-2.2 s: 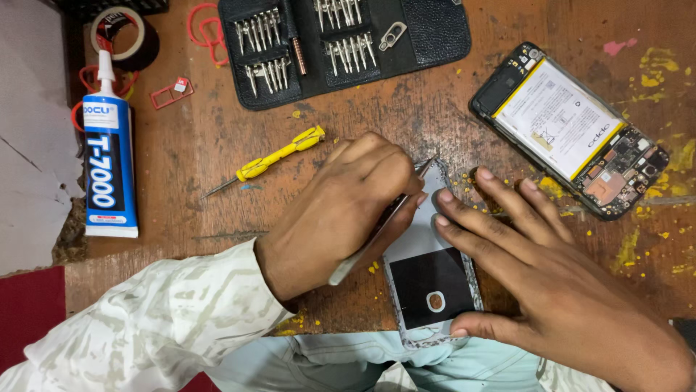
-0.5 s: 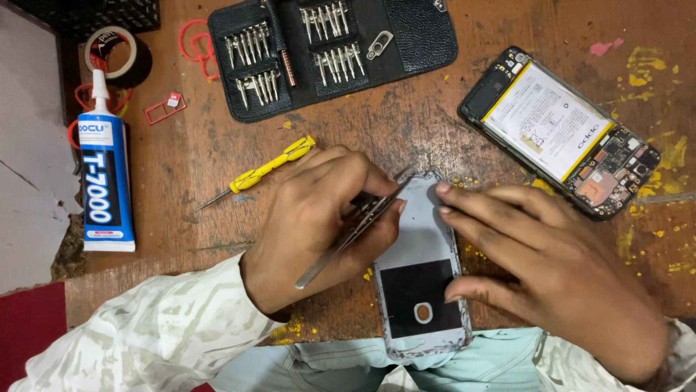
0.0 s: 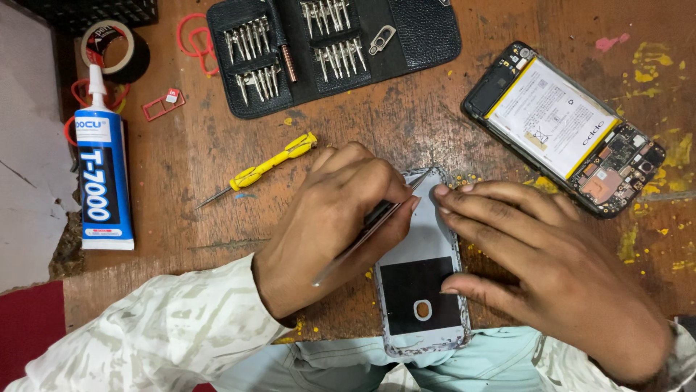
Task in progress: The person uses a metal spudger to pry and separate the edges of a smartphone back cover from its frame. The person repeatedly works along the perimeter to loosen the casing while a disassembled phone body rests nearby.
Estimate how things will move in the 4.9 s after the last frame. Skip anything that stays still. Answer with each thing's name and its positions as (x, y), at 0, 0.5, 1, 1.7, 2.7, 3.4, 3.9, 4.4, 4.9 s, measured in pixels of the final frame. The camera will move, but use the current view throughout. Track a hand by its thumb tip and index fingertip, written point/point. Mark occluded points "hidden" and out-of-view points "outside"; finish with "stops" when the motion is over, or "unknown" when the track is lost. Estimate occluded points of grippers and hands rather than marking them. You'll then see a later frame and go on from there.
metal tweezers: (374, 226) (371, 237) (381, 233) (380, 235) stops
left hand: (410, 214)/(398, 208) (416, 217)/(399, 210) (420, 228)/(410, 217) (419, 228)/(416, 216) (419, 230)/(413, 218) (420, 229)/(411, 216) (419, 236)/(410, 225) stops
right hand: (451, 295)/(448, 212) (454, 289)/(448, 213) (456, 291)/(452, 221) stops

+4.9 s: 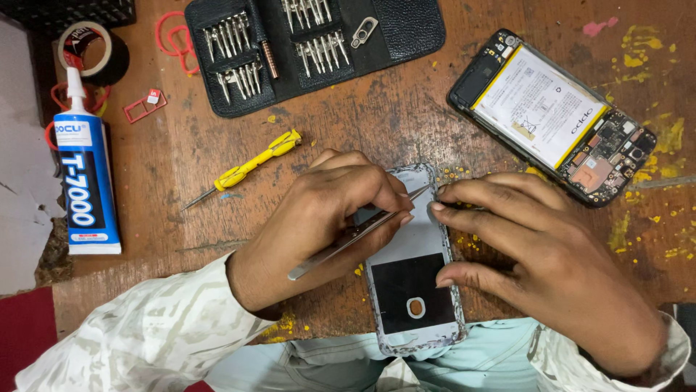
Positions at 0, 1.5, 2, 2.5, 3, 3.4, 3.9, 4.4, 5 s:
metal tweezers: (361, 232) (362, 232) (361, 225) (366, 229) (368, 232) (376, 237) (371, 242) (369, 234) (369, 235)
gray phone back cover: (410, 258) (411, 259) (410, 259) (410, 259) (408, 255) (397, 260) (390, 257) stops
left hand: (402, 227)/(394, 218) (402, 230)/(395, 220) (403, 215)/(396, 205) (400, 218)/(395, 208) (397, 217)/(389, 204) (410, 228)/(404, 200) (417, 218)/(409, 198) (413, 223)/(406, 209) (411, 221)/(407, 205)
right hand: (445, 286)/(441, 215) (446, 284)/(442, 214) (447, 285)/(440, 214) (446, 285)/(442, 213) (443, 286)/(449, 212) (430, 332)/(449, 217) (411, 332)/(441, 224) stops

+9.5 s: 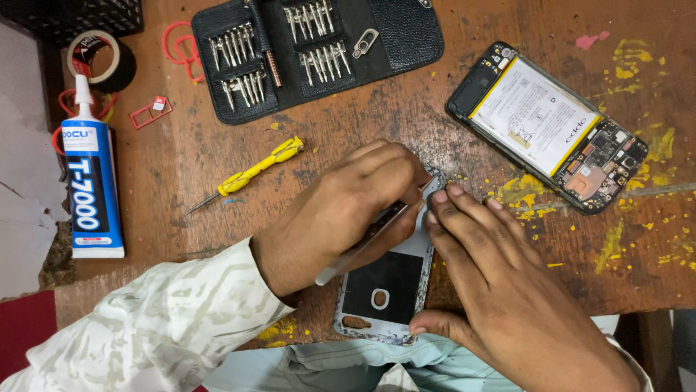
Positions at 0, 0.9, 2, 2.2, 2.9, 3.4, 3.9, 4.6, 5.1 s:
right hand: (414, 329)/(438, 218) (414, 327)/(435, 217) (411, 331)/(444, 234) (409, 330)/(445, 239) (407, 325)/(440, 220) (408, 328)/(440, 231) (409, 326)/(439, 229) (412, 323)/(435, 224) (410, 326)/(434, 223)

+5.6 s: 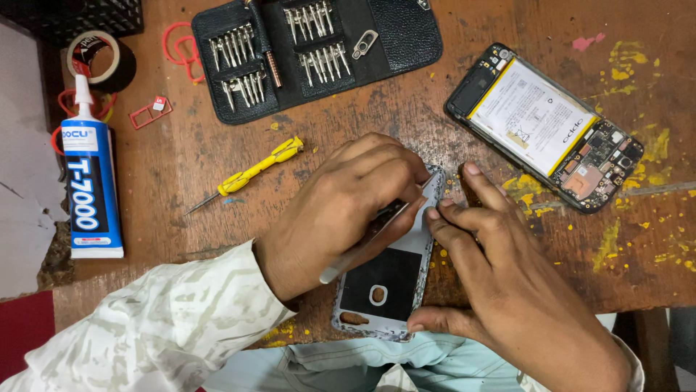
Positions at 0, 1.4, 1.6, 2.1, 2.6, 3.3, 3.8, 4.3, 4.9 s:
metal tweezers: (380, 228) (369, 226) (368, 225) (369, 232) (367, 228) (365, 229) (365, 225) (368, 225) (358, 225)
left hand: (414, 213)/(409, 196) (416, 206)/(404, 196) (410, 197)/(399, 190) (413, 219)/(400, 210) (411, 216)/(398, 206) (410, 229)/(395, 217) (406, 227)/(395, 213) (408, 226)/(398, 212) (401, 223)/(388, 211)

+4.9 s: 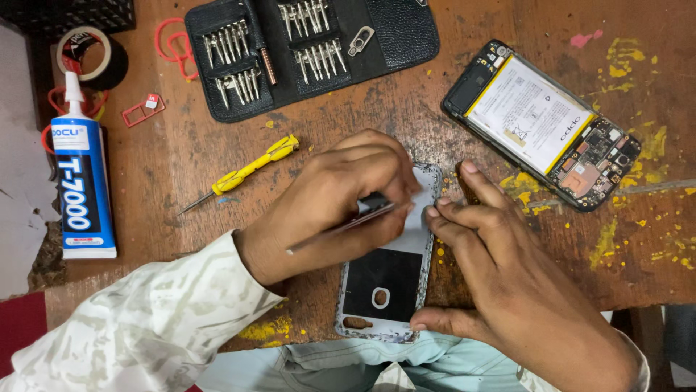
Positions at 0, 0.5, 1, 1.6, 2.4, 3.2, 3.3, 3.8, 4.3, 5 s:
left hand: (399, 222)/(386, 210) (397, 227)/(387, 213) (399, 230)/(392, 217) (402, 227)/(395, 212) (403, 241)/(394, 225) (402, 212)/(389, 205) (401, 219)/(385, 211) (400, 222)/(389, 214) (399, 224)/(392, 216) (405, 217)/(386, 212)
right hand: (416, 326)/(435, 220) (416, 326)/(437, 220) (417, 326)/(437, 221) (416, 326)/(434, 221) (419, 319)/(433, 220) (422, 326)/(440, 242) (424, 328)/(439, 239) (426, 325)/(444, 246) (426, 323)/(446, 247) (423, 325)/(437, 240)

